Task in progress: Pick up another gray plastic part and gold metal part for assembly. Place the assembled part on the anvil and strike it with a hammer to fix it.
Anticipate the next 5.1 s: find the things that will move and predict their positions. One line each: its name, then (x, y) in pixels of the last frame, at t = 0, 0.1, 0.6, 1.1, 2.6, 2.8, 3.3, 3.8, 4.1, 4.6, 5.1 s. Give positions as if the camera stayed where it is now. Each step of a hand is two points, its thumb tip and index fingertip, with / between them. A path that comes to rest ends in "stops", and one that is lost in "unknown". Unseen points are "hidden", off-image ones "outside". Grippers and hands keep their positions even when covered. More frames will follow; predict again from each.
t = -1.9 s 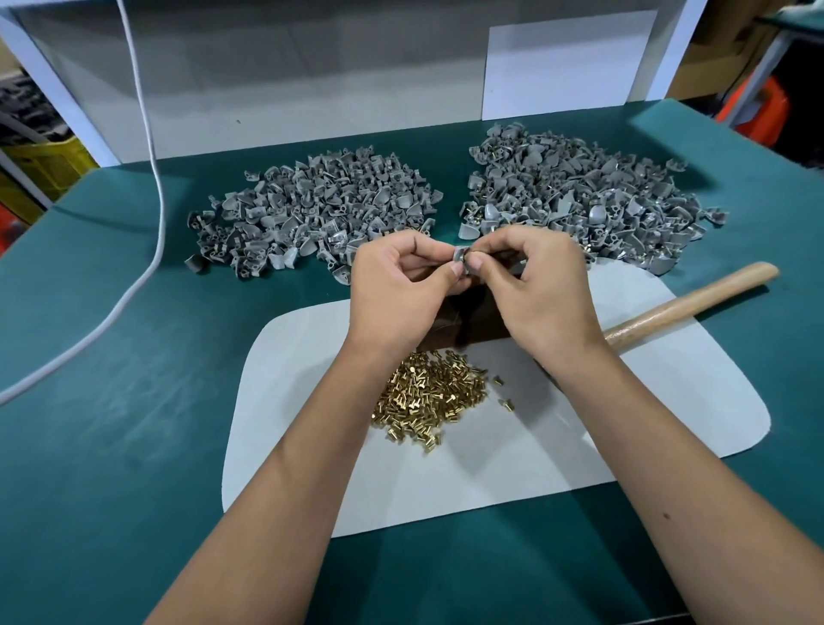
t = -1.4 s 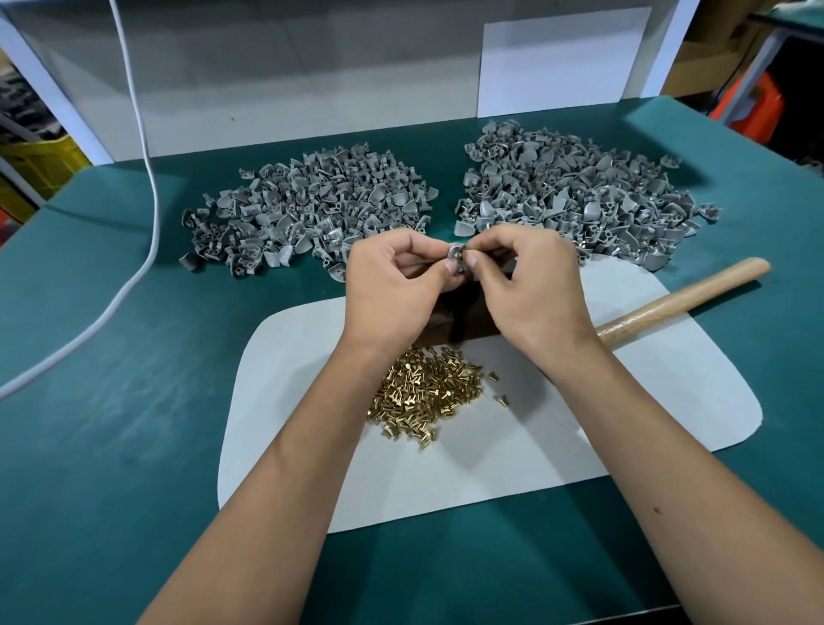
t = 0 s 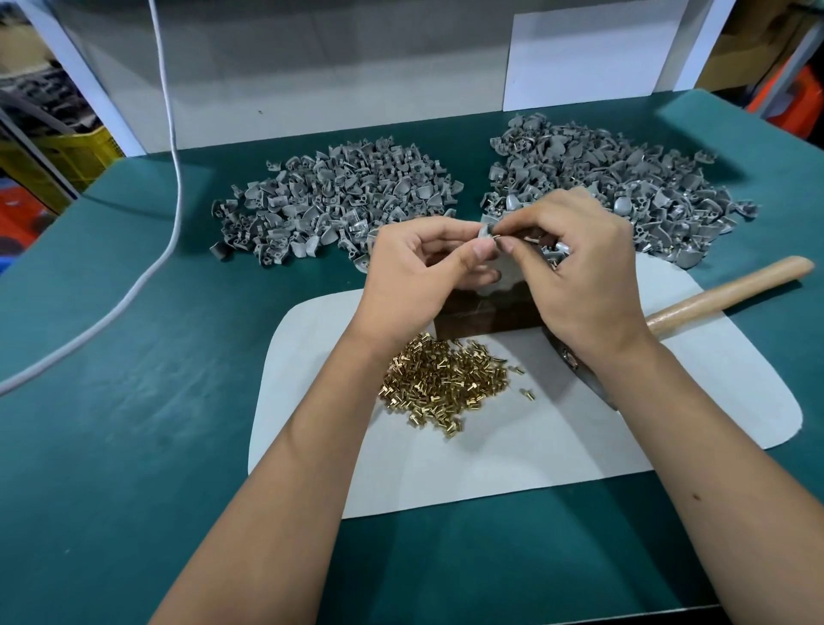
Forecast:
hammer with wooden handle: (682, 313) (682, 313) (682, 313) (682, 313) (555, 235) (573, 157) (518, 224) (526, 193) (530, 182) (520, 208) (571, 242)
small gray plastic part: (485, 232) (488, 230) (485, 234) (488, 247) (488, 275) (489, 271) (486, 277) (489, 271) (489, 271) stops
left hand: (483, 250)/(487, 237) (474, 237)/(487, 242) (487, 261)/(484, 229) (490, 274)/(487, 242) (477, 280)/(475, 276) (475, 282)/(476, 275) (480, 281)/(476, 275) (480, 281)/(478, 275) (478, 280)/(476, 274) (476, 282)/(475, 276) (472, 277)/(477, 270)
right hand: (505, 236)/(506, 228) (506, 233)/(506, 229) (505, 238)/(503, 233) (502, 249)/(495, 248) (531, 248)/(546, 262) (558, 179)/(557, 203) (506, 235)/(525, 254) (512, 207)/(521, 224) (509, 203)/(519, 214) (516, 205)/(527, 218) (554, 268)/(571, 267)

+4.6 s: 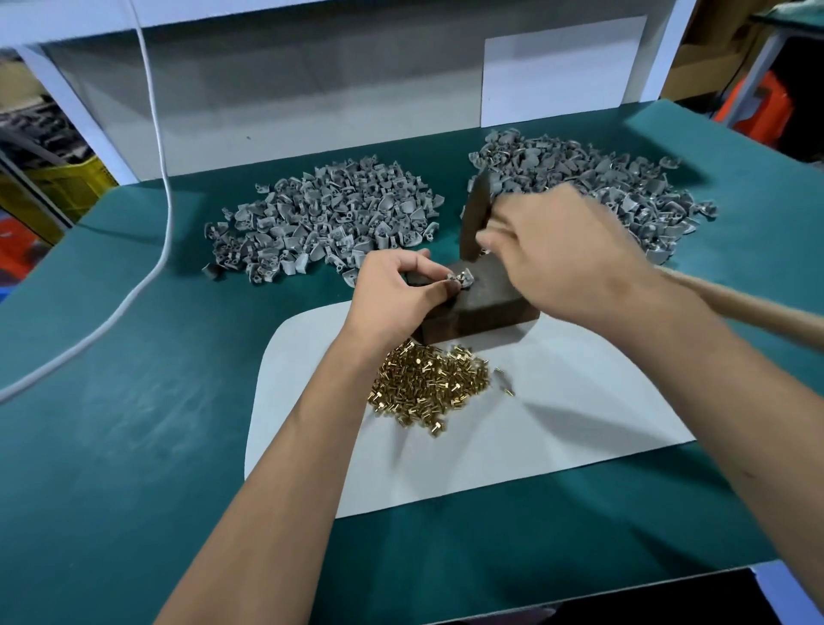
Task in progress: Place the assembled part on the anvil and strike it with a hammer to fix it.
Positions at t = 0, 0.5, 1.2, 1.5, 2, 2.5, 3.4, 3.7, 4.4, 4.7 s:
hammer with wooden handle: (484, 219) (534, 248) (668, 317) (668, 317) (668, 317) (668, 317) (523, 213) (492, 192) (485, 174) (490, 186)
small gray plastic part: (465, 278) (461, 275) (466, 256) (464, 262) (467, 261) (473, 256) (464, 275) stops
left hand: (456, 290)/(454, 284) (452, 285)/(455, 278) (454, 262)/(458, 257) (456, 265)/(452, 258) (452, 259)/(452, 260) (458, 261)/(455, 241) (449, 279)/(454, 279) stops
right hand: (485, 216)/(497, 227) (525, 273)/(541, 271) (454, 273)/(461, 246) (456, 272)/(458, 249) (460, 269)/(462, 252) (461, 270)/(467, 244) (532, 226)/(538, 257) (501, 192)/(512, 227) (482, 189)/(495, 216) (490, 193)/(505, 222)

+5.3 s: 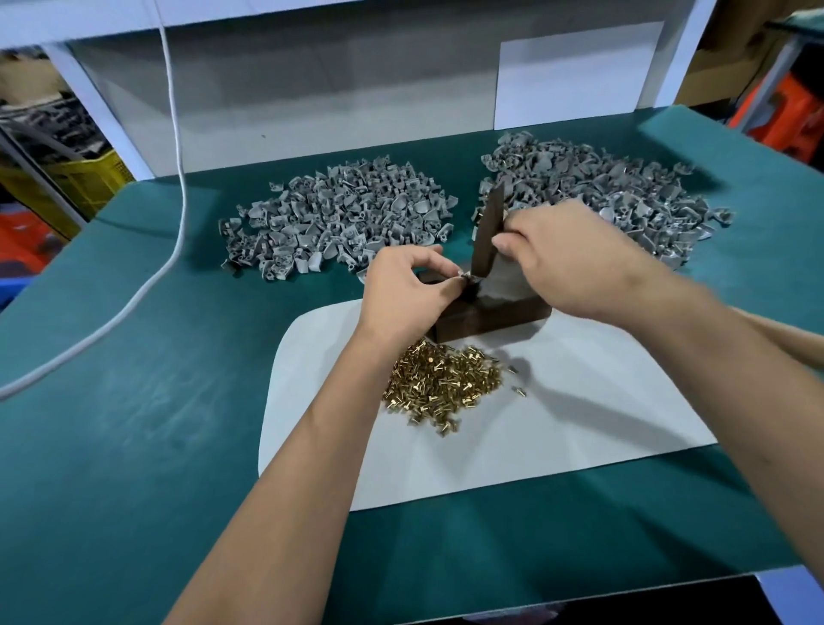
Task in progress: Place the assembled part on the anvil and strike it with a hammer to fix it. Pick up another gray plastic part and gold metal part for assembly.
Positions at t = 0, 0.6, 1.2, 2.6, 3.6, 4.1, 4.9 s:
hammer with wooden handle: (494, 233) (683, 303) (664, 308) stops
small gray plastic part: hidden hidden hidden (365, 278) (369, 243) (421, 239) (464, 261)
tiny gold metal pin: hidden hidden hidden hidden hidden (444, 273) (470, 262)
left hand: (460, 286)/(462, 280) (470, 278)/(476, 278) (471, 252)/(466, 266) (377, 277)/(376, 271) (387, 247)/(371, 233) (434, 256)/(424, 224) (470, 287)/(460, 249)
right hand: (497, 231)/(519, 257) (578, 342)/(573, 333) (478, 280)/(480, 260) (463, 288)/(458, 275) (399, 333)/(404, 334) (458, 272)/(447, 265) (476, 261)/(495, 237)

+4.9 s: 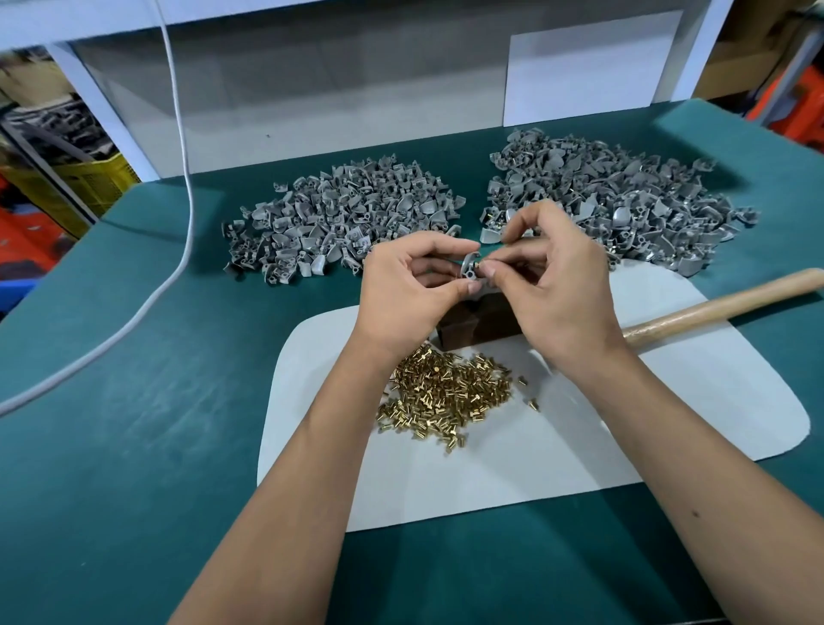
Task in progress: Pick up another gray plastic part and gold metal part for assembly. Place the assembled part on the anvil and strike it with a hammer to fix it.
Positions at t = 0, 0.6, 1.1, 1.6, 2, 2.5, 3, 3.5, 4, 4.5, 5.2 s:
hammer with wooden handle: (689, 317) (689, 317) (689, 317) (689, 317) (689, 317) (689, 317) (689, 317) (639, 346) (531, 212) (495, 237) (498, 235)
small gray plastic part: (471, 267) (482, 279) (475, 270) (476, 261) (477, 252) (475, 264) (478, 273) (483, 282) stops
left hand: (478, 293)/(467, 253) (485, 294)/(481, 263) (484, 293)/(470, 261) (476, 268)/(474, 250) (474, 277)/(471, 240) (479, 289)/(472, 261) (479, 284)/(479, 265) (473, 288)/(470, 281) stops
right hand: (484, 266)/(505, 241) (496, 275)/(509, 252) (492, 270)/(490, 252) (495, 255)/(488, 255) (494, 253)/(487, 257) (492, 266)/(487, 267) (530, 269)/(530, 272) (619, 365)/(604, 351) (540, 216)/(555, 250) (499, 240)/(511, 253) (507, 229)/(518, 241)

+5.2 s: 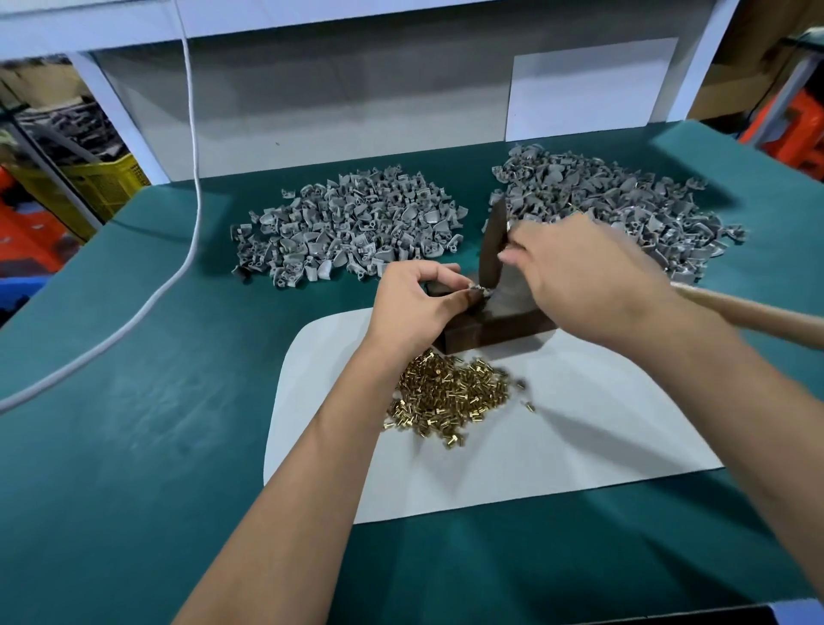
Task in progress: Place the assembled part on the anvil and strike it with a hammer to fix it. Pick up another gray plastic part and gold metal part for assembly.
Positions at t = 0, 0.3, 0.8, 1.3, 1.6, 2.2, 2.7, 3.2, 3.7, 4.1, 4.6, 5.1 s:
hammer with wooden handle: (500, 245) (500, 243) (499, 251) (496, 247) (579, 324) (677, 333) stops
small gray plastic part: (482, 290) (482, 290) (482, 291) (481, 292) (482, 289) (484, 284) (501, 260) (546, 258) hidden hidden hidden hidden
small gray plastic part: hidden hidden hidden hidden hidden hidden hidden hidden (370, 289) (357, 277) (381, 262) (411, 255)
left hand: (475, 297)/(472, 292) (476, 297)/(471, 291) (474, 297)/(471, 291) (475, 297)/(472, 292) (472, 288)/(478, 285) (473, 286)/(481, 285) (416, 254)/(419, 267) (369, 292)/(379, 271) (380, 289)/(376, 284) (371, 272)/(363, 274) (379, 271)/(376, 261) (409, 261)/(404, 253)
right hand: (508, 240)/(518, 252) (508, 236)/(521, 252) (504, 245)/(520, 260) (500, 247)/(516, 260) (563, 347)/(554, 334) (508, 297)/(498, 273) (497, 263)/(503, 259) (536, 251)/(559, 262) (453, 307)/(463, 306) (369, 417)/(376, 408) (393, 376)/(386, 380) (409, 325)/(421, 336)

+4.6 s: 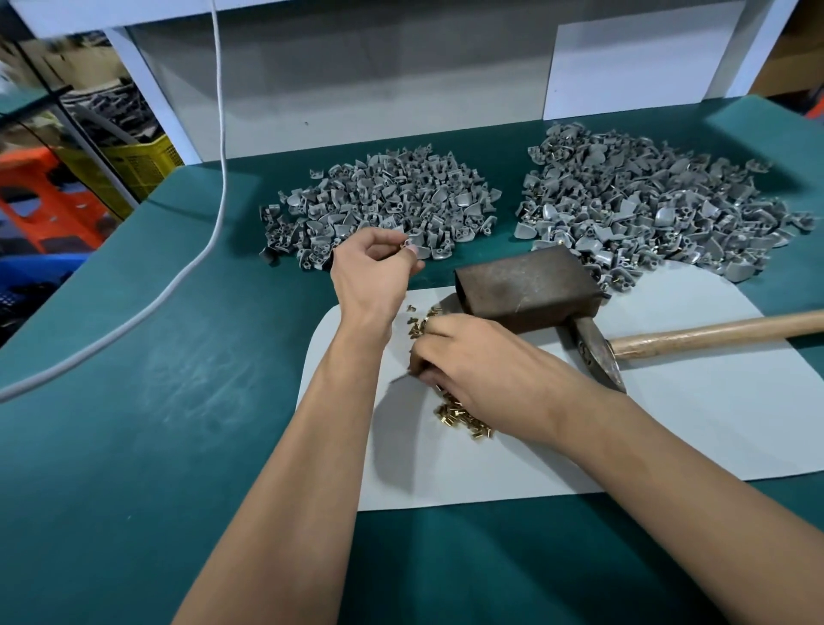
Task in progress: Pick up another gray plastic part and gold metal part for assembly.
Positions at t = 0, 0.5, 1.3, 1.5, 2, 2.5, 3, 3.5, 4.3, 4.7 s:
small gray plastic part: (411, 245) (443, 238) (466, 236) (468, 237) (487, 242) (500, 252) (507, 250) (513, 249) (531, 265) (527, 281)
tiny gold metal pin: hidden (436, 315) (473, 270) (479, 273) (500, 253) (522, 243) (514, 253) (520, 254) (530, 262) (528, 279)
left hand: (408, 254)/(405, 244) (440, 244)/(435, 236) (462, 250)/(462, 230) (464, 252)/(464, 230) (478, 261)/(484, 235) (488, 270)/(499, 240) (498, 269)/(506, 237) (512, 270)/(513, 236) (528, 278)/(525, 260) (514, 285)/(511, 281)
right hand: (421, 362)/(413, 367) (440, 311)/(451, 322) (487, 270)/(472, 270) (485, 272)/(485, 270) (501, 248)/(517, 248) (535, 245)/(531, 229) (527, 250)/(519, 242) (528, 250)/(522, 247) (552, 256)/(547, 254) (626, 375)/(626, 347)

